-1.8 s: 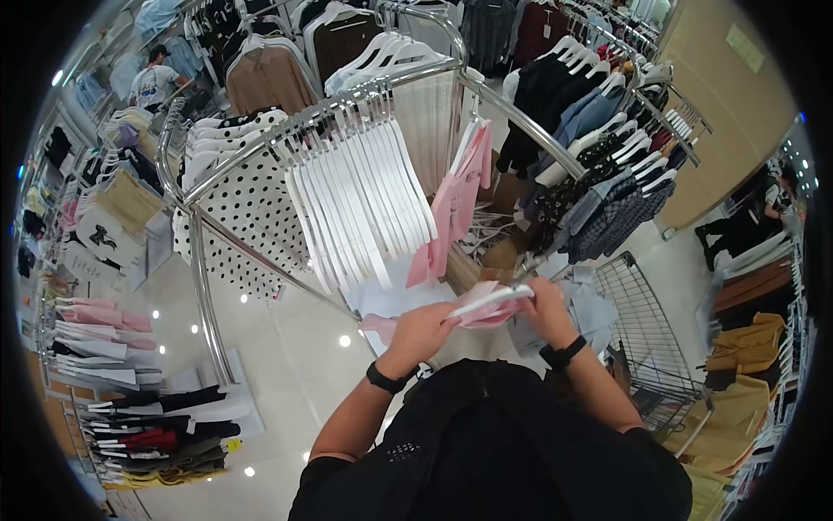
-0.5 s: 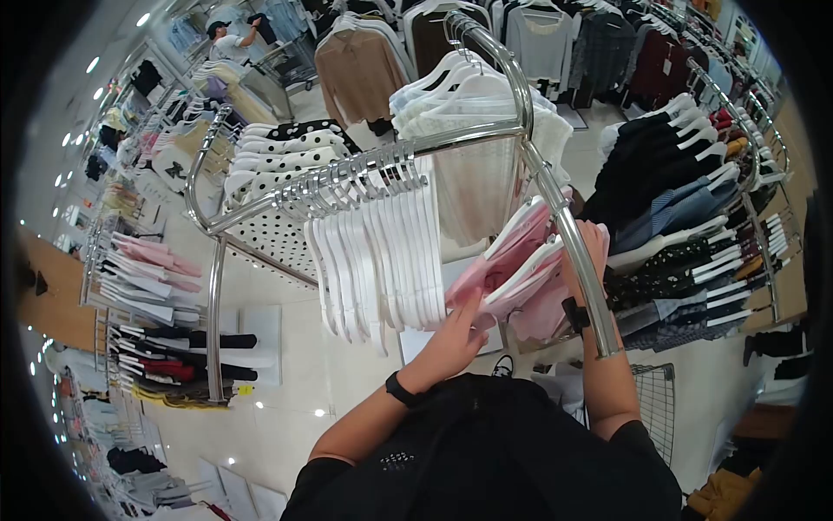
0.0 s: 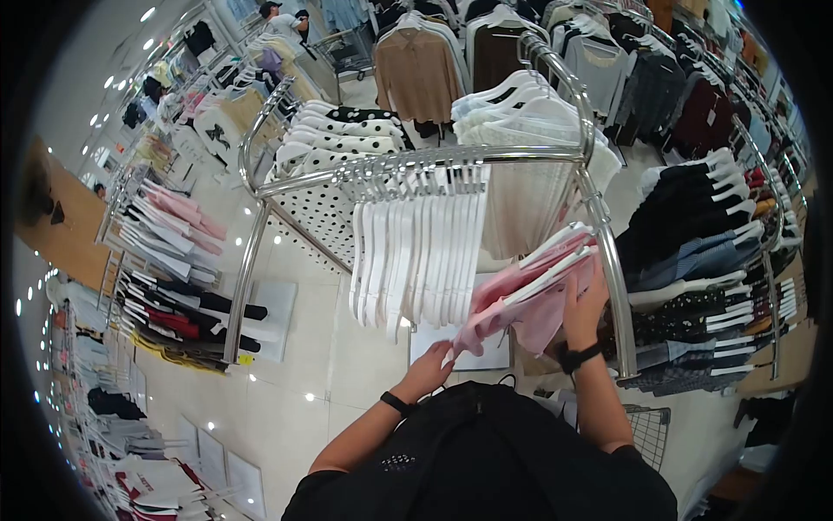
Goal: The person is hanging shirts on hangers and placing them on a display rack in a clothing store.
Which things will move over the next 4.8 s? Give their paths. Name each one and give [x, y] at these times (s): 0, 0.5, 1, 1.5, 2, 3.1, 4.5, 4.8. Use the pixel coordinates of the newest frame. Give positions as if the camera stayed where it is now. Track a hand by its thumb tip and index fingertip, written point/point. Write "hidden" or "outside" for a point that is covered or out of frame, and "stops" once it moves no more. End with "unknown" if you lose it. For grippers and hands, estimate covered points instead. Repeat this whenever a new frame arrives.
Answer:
white hanger: hidden hidden hidden hidden hidden [500, 328] [589, 520] outside
left hand: [452, 360]/[452, 339] [412, 394]/[413, 394] [403, 389]/[406, 387] [401, 398]/[409, 401] [407, 397]/[413, 398] [424, 398]/[429, 396] [554, 504]/[560, 494] [571, 479]/[583, 466]
right hand: [577, 273]/[589, 256] [577, 484]/[586, 487] unknown

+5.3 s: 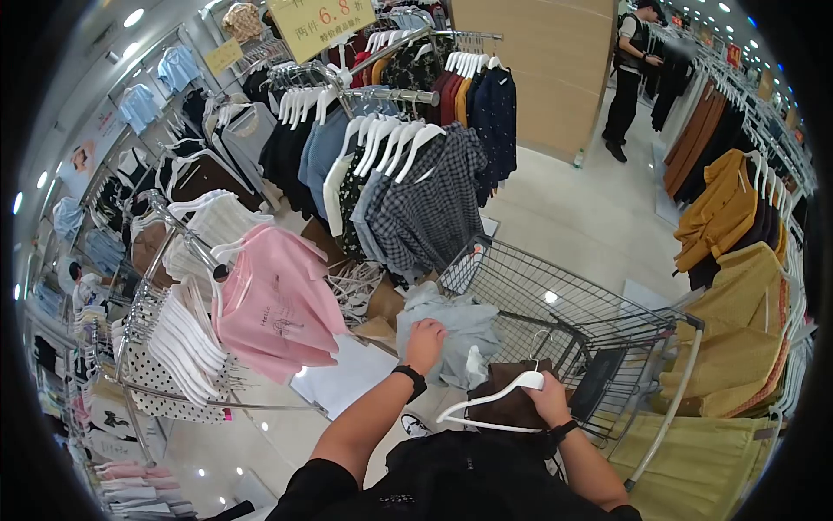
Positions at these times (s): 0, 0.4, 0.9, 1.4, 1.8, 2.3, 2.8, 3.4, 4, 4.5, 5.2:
gray printed shirt: [452, 332] [439, 332] [386, 376] [378, 389] [331, 419] [333, 437] [338, 448] [341, 407] [405, 389] [388, 410] [327, 422]
white hanger: [501, 397] [503, 399] [406, 416] [393, 382] [375, 394] [305, 490] [294, 505] [353, 413] [396, 420] [363, 445] [375, 299]
left hand: [442, 326]/[439, 322] [396, 308]/[400, 311] [295, 402]/[304, 399] [280, 472]/[283, 470] [217, 474]/[221, 473] [258, 477]/[259, 467] [291, 454]/[282, 441] [255, 430]/[249, 423] [356, 458]/[358, 448] [343, 399]/[341, 391] [267, 424]/[273, 428]
right hand: [523, 384]/[533, 378] [520, 372]/[521, 355] [421, 381]/[406, 358] [391, 375]/[385, 363] [370, 364]/[369, 358] [294, 445]/[291, 443] [274, 463]/[272, 456] [364, 383]/[348, 379] [377, 363]/[366, 356] [350, 390]/[352, 376] [433, 283]/[398, 318]

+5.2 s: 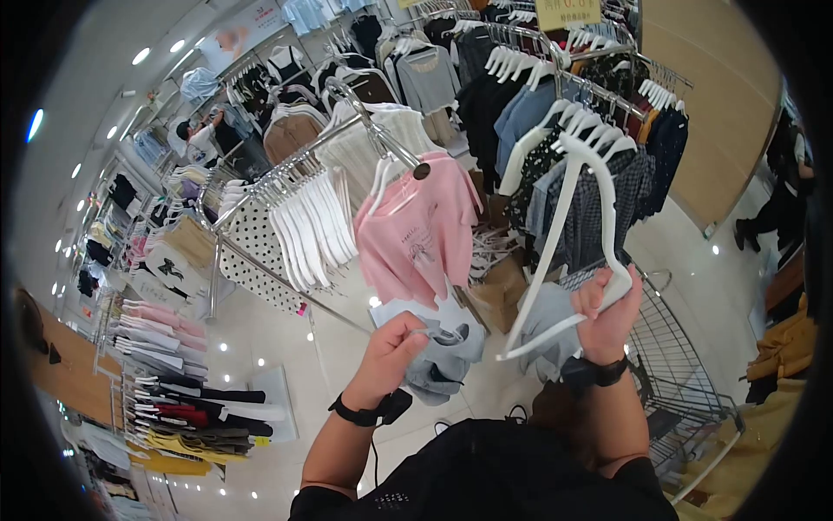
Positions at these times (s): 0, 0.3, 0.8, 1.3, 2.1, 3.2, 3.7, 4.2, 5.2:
gray printed shirt: [442, 354] [443, 361] [452, 371] [442, 368] [437, 375] [423, 249] [440, 247] [425, 247] [425, 247]
white hanger: [586, 254] [515, 246] [470, 338] [445, 358] [389, 355] [390, 188] [410, 193] [411, 183] [411, 183]
bunch of white hangers: [312, 228] [312, 228] [312, 228] [312, 228] [312, 228] [312, 228] [312, 228] [312, 228] [295, 242]
left hand: [423, 330]/[423, 336] [403, 332]/[405, 336] [349, 336]/[353, 343] [414, 401]/[408, 398] [349, 376]/[352, 370] [361, 217]/[360, 213] [377, 216]/[376, 209] [361, 292]/[356, 282] [277, 263]/[267, 250]
right hand: [634, 262]/[603, 278] [562, 252]/[535, 277] [519, 304]/[507, 328] [455, 336]/[459, 345] [417, 362]/[428, 347] [419, 192]/[423, 185] [449, 192]/[449, 185] [405, 227]/[400, 213] [306, 223]/[304, 216]

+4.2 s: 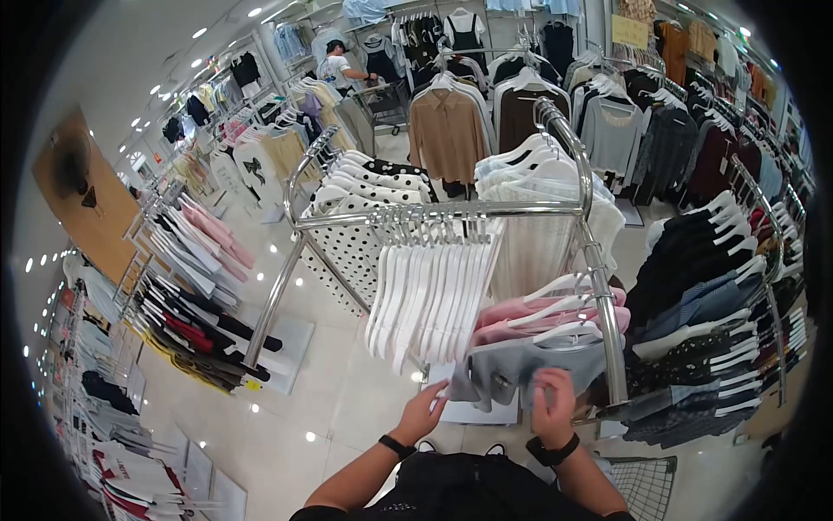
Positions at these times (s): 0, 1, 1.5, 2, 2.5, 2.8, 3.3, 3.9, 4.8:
gray printed shirt: [582, 494] [582, 494] [582, 494] [582, 494] [582, 494] [582, 494] [582, 494] [582, 494] [598, 505]
white hanger: hidden hidden hidden [467, 305] [491, 439] [555, 503] outside outside outside
bunch of white hangers: [427, 300] [400, 303] [397, 298] [387, 292] stops
left hand: [444, 397]/[445, 380] [365, 318]/[361, 287] [356, 318]/[355, 293] [336, 321]/[343, 320] [433, 475]/[445, 467] outside outside outside [629, 487]/[626, 489]
right hand: [541, 385]/[548, 368] [429, 296]/[430, 279] [433, 292]/[433, 276] [456, 316]/[449, 321] [488, 478]/[480, 484] [528, 513]/[517, 515] outside outside outside

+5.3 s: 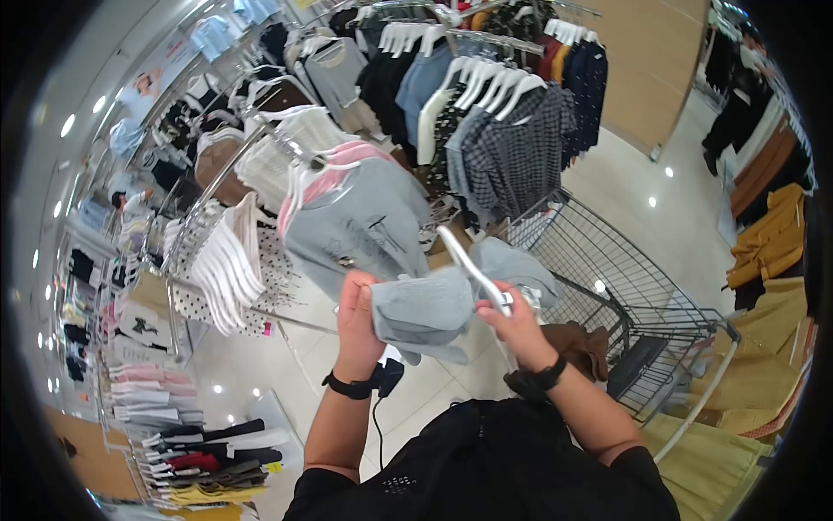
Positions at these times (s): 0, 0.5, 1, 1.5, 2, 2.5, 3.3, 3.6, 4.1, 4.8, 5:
gray printed shirt: [423, 310] [412, 396] [400, 396] [410, 354] [407, 349] [410, 355] [404, 381] [379, 395] [366, 354] [354, 238] [358, 236]
white hanger: [475, 276] [343, 339] [259, 362] [379, 294] [407, 249] [378, 301] [365, 381] [335, 391] [334, 330] [315, 190] [325, 190]
left hand: [364, 286]/[376, 289] [410, 426]/[417, 422] [325, 387]/[315, 379] [342, 357]/[350, 360] [348, 335]/[362, 338] [345, 325]/[358, 326] [356, 383]/[350, 382] [333, 401]/[329, 390] [313, 360]/[310, 352] [302, 222]/[297, 213] [306, 219]/[301, 207]
right hand: [483, 311]/[491, 284] [382, 368]/[377, 348] [322, 393]/[323, 375] [425, 314]/[422, 308] [473, 264]/[464, 252] [476, 252]/[457, 284] [375, 366]/[382, 362] [347, 376]/[358, 367] [375, 325]/[384, 314] [354, 190]/[361, 183] [365, 188]/[365, 176]

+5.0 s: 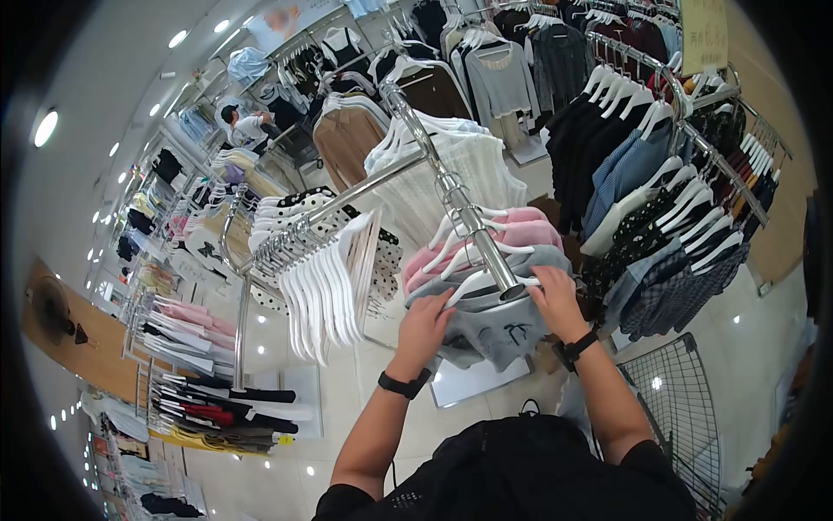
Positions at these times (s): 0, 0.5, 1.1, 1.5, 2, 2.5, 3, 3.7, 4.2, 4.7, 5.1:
gray shirt: [601, 396] [601, 396] [601, 396] [601, 396] [601, 396] [609, 400] [624, 441] [594, 456] [473, 481] [424, 484] [420, 494]
left hand: [451, 307]/[449, 288] [441, 425]/[441, 425] [426, 475]/[429, 475] [430, 482]/[433, 481] [459, 481]/[460, 481] [490, 489]/[490, 487] [588, 478]/[601, 461] [533, 483]/[531, 474] [459, 517]/[453, 500] [388, 502]/[391, 499] [385, 492]/[387, 494]
right hand: [530, 289]/[535, 272] [527, 417]/[531, 408] [523, 477]/[529, 475] [544, 480]/[542, 483] [622, 452]/[621, 449] [641, 424]/[642, 420] [589, 496]/[591, 493] [562, 505]/[570, 500] [452, 519]/[441, 506] [443, 505]/[438, 510] [445, 488]/[442, 500]

